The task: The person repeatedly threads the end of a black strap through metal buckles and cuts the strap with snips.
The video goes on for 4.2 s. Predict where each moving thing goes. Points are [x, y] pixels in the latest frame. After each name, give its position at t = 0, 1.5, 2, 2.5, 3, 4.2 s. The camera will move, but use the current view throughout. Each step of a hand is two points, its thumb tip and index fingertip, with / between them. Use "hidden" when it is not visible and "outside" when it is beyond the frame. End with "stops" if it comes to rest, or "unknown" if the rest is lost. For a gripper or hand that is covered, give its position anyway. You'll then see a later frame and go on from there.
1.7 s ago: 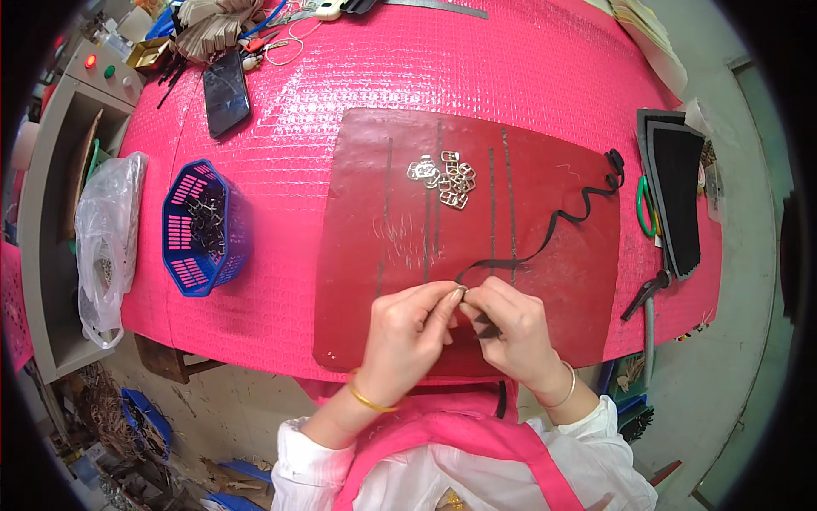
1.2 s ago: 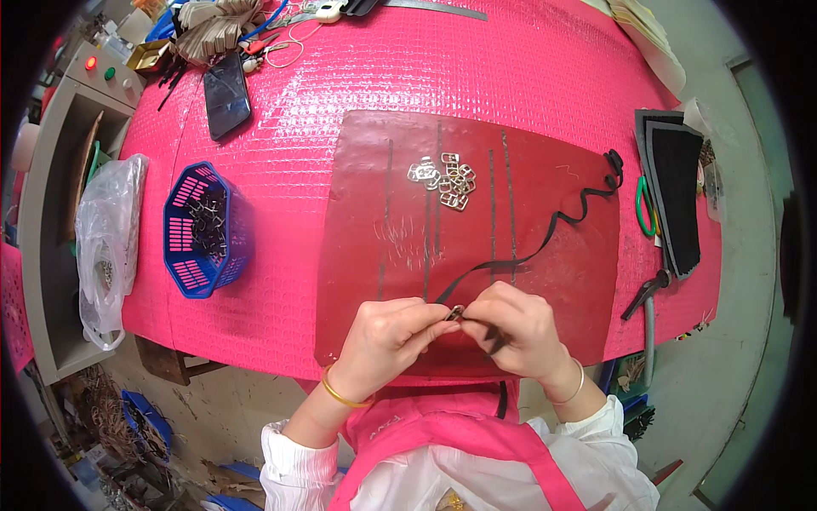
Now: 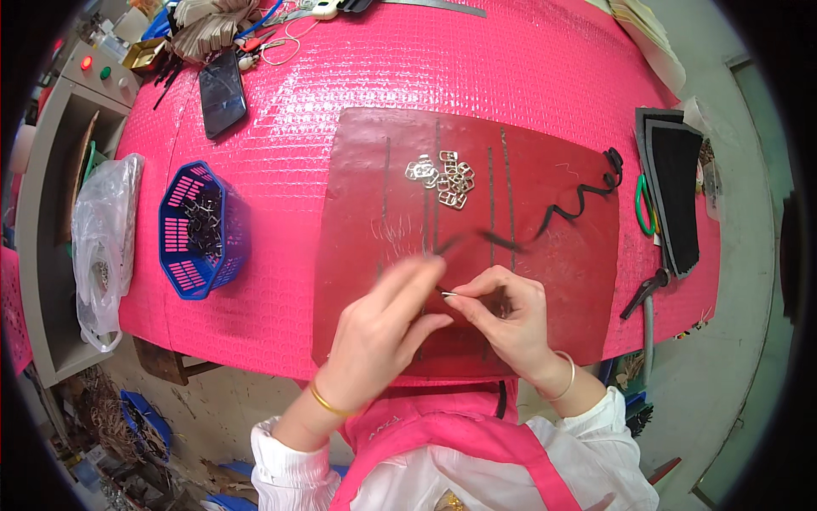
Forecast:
long black strap: [545, 224] [533, 235] [556, 239] [554, 227] [540, 217] [536, 221]
black snips with red handle: [502, 305] hidden [507, 294] [528, 283] [520, 261] [521, 309]
silver metal buckle: hidden hidden hidden hidden [425, 270] [463, 304]
left hand: [435, 312]/[432, 281] [227, 247]/[210, 213] [436, 286]/[436, 276] [403, 177]/[403, 172] [419, 272]/[425, 260] [450, 308]/[451, 294]
right hand: [453, 303]/[456, 291] [446, 322]/[453, 353] [469, 299]/[465, 277] [485, 289]/[482, 279] [476, 256]/[477, 258] [473, 311]/[473, 303]

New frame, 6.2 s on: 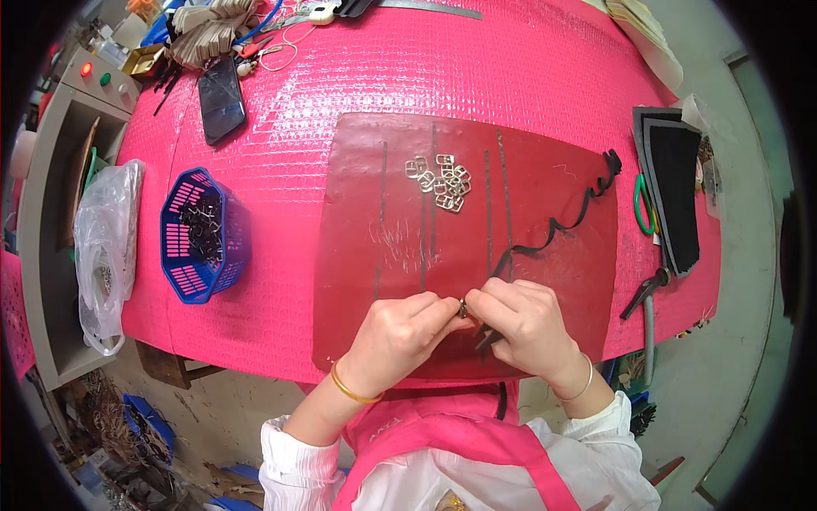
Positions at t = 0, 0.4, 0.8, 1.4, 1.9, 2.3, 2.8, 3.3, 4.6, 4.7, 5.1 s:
black snips with red handle: [490, 337] [500, 339] [520, 316] [510, 319] [503, 322] hidden hidden hidden [528, 273] [521, 274] [503, 293]
silver metal buckle: [462, 308] [467, 314] [463, 321] [455, 317] [455, 305] [438, 326] [434, 331] hidden hidden hidden hidden
silver metal buckle: hidden hidden hidden hidden hidden hidden hidden hidden [449, 267] [448, 286] [447, 316]
left hand: [464, 321]/[454, 307] [464, 329]/[452, 318] [465, 335]/[464, 327] [461, 339]/[458, 315] [453, 320]/[457, 305] [430, 330]/[442, 321] [428, 334]/[440, 327] [206, 248]/[198, 239] [439, 266]/[441, 255] [435, 285]/[443, 270] [432, 308]/[442, 293]
right hand: [482, 318]/[479, 303] [489, 330]/[480, 315] [477, 328]/[471, 321] [471, 330]/[469, 311] [466, 313]/[468, 317] [471, 326]/[438, 298] [457, 327]/[422, 306] [455, 320]/[423, 313] [499, 266]/[488, 270] [495, 271]/[483, 275] [472, 294]/[465, 300]

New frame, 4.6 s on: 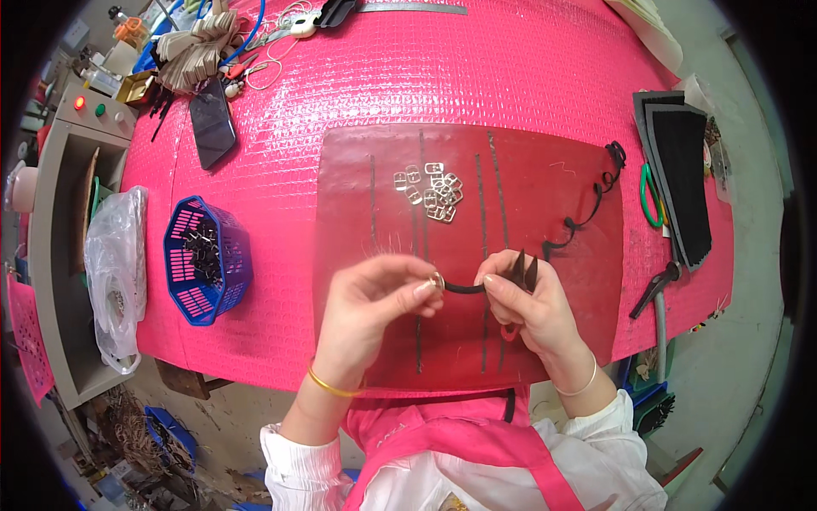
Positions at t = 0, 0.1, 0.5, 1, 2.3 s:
long black strap: [548, 245] [541, 250] [533, 264] [531, 261] [511, 253]
black snips with red handle: [521, 284] [514, 285] [495, 305] [489, 301] [521, 330]
silver metal buckle: [437, 282] [437, 303] [437, 332] [440, 337] [461, 315]
left hand: [426, 283]/[429, 270] [423, 302]/[431, 286] [420, 325]/[432, 309] [428, 336]/[439, 310] [458, 325]/[454, 320]
right hand: [490, 278]/[480, 282] [485, 284]/[474, 288] [462, 308]/[457, 313] [452, 306]/[453, 310] [499, 318]/[488, 307]

